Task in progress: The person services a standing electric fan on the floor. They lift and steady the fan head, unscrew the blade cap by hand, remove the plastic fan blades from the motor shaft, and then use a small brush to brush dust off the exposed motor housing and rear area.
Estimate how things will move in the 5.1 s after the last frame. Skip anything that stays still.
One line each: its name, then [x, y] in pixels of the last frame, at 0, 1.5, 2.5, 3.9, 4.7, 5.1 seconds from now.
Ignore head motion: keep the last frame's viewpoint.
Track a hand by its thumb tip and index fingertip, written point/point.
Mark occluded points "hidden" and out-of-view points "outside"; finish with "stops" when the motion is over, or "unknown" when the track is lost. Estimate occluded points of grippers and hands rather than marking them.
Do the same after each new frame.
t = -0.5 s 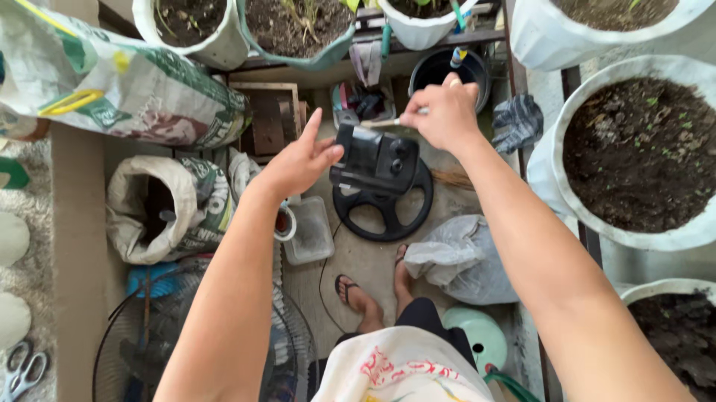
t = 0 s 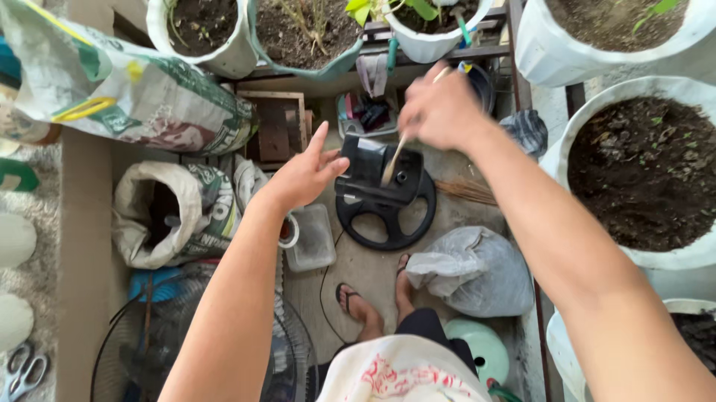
small toothbrush-style cleaning brush: [398, 151] [369, 127] [385, 155] [380, 183] [396, 190] [443, 205]
right hand: [412, 134]/[410, 130] [370, 135]/[373, 128] [417, 160]/[408, 153] [395, 213]/[391, 195] [403, 227]/[406, 205] [433, 236]/[434, 218]

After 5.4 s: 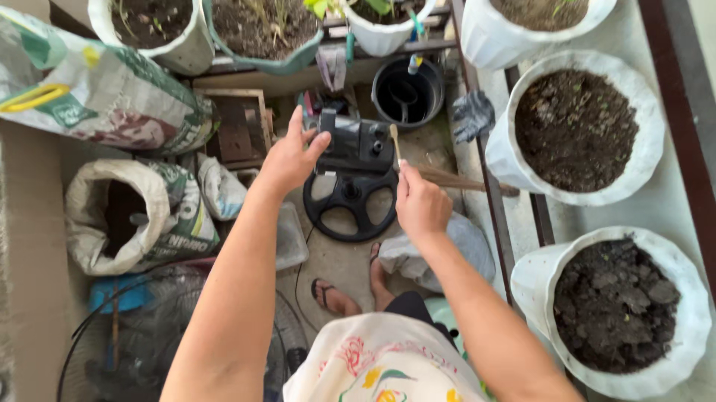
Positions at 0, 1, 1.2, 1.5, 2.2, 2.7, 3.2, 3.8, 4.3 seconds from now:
small toothbrush-style cleaning brush: [397, 150] [402, 123] [370, 148] [370, 146] [405, 141] [395, 142] [390, 177] [366, 162] [346, 175]
right hand: [397, 186]/[397, 173] [413, 134]/[411, 130] [385, 169]/[383, 167] [379, 189]/[379, 165] [429, 143]/[426, 139] [424, 142]/[424, 138] [398, 198]/[400, 207] [371, 182]/[369, 200] [359, 170]/[372, 178]

